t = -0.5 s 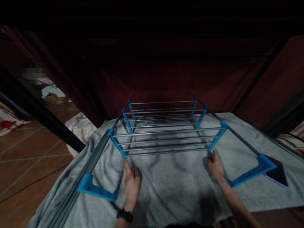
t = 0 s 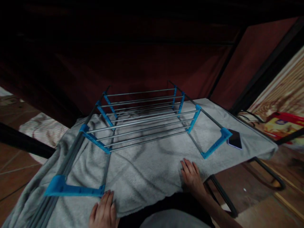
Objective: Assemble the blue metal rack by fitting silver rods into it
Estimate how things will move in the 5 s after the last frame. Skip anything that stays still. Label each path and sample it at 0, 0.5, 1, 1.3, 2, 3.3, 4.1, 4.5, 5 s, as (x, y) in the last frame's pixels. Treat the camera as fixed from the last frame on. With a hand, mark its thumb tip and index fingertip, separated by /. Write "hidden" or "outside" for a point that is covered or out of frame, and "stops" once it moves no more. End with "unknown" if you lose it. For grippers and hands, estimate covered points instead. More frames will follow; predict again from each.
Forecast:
silver metal rod: hidden hidden hidden hidden (48, 192) (157, 194) (167, 185) (165, 185) (153, 190)
left hand: (112, 207)/(113, 191) (113, 207)/(116, 194) (112, 209)/(115, 196) (113, 209)/(115, 196) outside/(49, 222) outside (103, 219)/(107, 210) (106, 213)/(103, 207) (123, 206)/(123, 204)
right hand: (183, 172)/(180, 162) (185, 175)/(182, 165) (186, 176)/(182, 164) (185, 177)/(180, 167) (186, 178)/(182, 175) (163, 190)/(162, 179) (190, 173)/(190, 173) (188, 174)/(188, 173) (183, 178)/(182, 176)

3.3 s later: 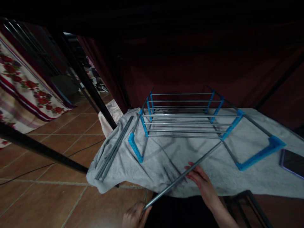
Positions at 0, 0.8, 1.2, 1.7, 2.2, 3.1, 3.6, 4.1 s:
silver metal rod: (184, 175) (193, 173) (192, 172) (181, 172) (174, 172) (163, 179) (134, 171) (147, 142)
left hand: (149, 209)/(149, 212) (144, 174)/(146, 170) (147, 171)/(144, 167) (157, 173)/(156, 171) (157, 174)/(156, 173) (176, 180)/(173, 178) (183, 183)/(181, 180) (181, 184)/(180, 175)
right hand: (192, 172)/(190, 165) (220, 173)/(219, 174) (217, 173)/(216, 173) (212, 172)/(210, 172) (218, 171)/(218, 171) (212, 181)/(210, 181) (197, 190)/(198, 191) (189, 195)/(188, 202)

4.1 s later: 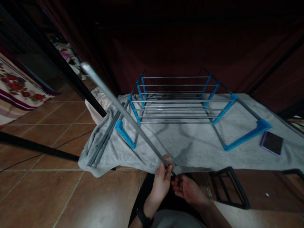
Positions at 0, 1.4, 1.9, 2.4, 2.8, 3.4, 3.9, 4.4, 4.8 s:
silver metal rod: (138, 129) (182, 160) (185, 158) (184, 157) (184, 156) (178, 154) (177, 154) (177, 155) (180, 152)
left hand: (171, 166)/(170, 158) (156, 167)/(164, 161) (151, 163)/(157, 159) (152, 163)/(157, 158) (147, 160)/(151, 157) (142, 158)/(143, 155) (139, 156)/(137, 153) (137, 153)/(129, 150) (137, 149)/(136, 149)
right hand: (178, 175)/(176, 180) (202, 159)/(203, 158) (205, 159)/(206, 156) (210, 158)/(210, 156) (211, 156)/(210, 155) (212, 153)/(212, 154) (219, 153)/(221, 155) (226, 153)/(234, 153) (222, 150)/(226, 150)

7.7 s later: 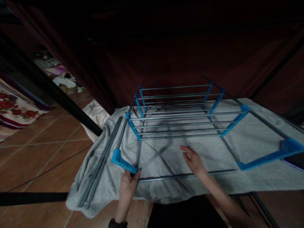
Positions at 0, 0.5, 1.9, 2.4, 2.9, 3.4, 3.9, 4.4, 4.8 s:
silver metal rod: (184, 175) (184, 175) (184, 175) (177, 176) (177, 180) (189, 182) (200, 181) (204, 178) (202, 177)
right hand: (185, 154)/(180, 148) (143, 141)/(139, 138) (161, 149)/(155, 140) (220, 171)/(214, 165) (238, 178)/(233, 174) (255, 179)/(254, 176) (239, 180)/(238, 177) (223, 176)/(222, 176) (224, 176)/(223, 177)

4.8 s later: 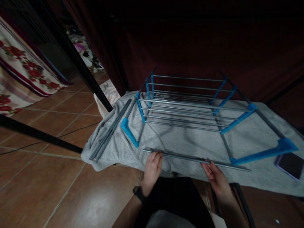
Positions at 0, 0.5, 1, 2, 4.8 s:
silver metal rod: (192, 159) (194, 158) (191, 157) (185, 155) (192, 155)
left hand: (162, 159)/(164, 156) (157, 156)/(163, 152) (157, 156)/(164, 152) (157, 154)/(161, 151) (158, 165)/(161, 162)
right hand: (212, 164)/(211, 165) (210, 163)/(208, 164) (208, 161)/(206, 160) (208, 157)/(208, 161) (224, 148)/(223, 149)

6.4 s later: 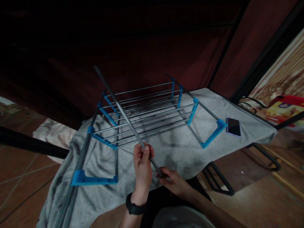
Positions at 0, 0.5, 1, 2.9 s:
silver metal rod: (133, 129) (132, 148) (148, 158) (177, 164)
left hand: (149, 147)/(147, 147) (144, 149)/(143, 146) (142, 155)/(141, 157) (134, 173)/(132, 174)
right hand: (159, 181)/(156, 177) (180, 168)/(175, 166) (196, 160)/(192, 158) unknown

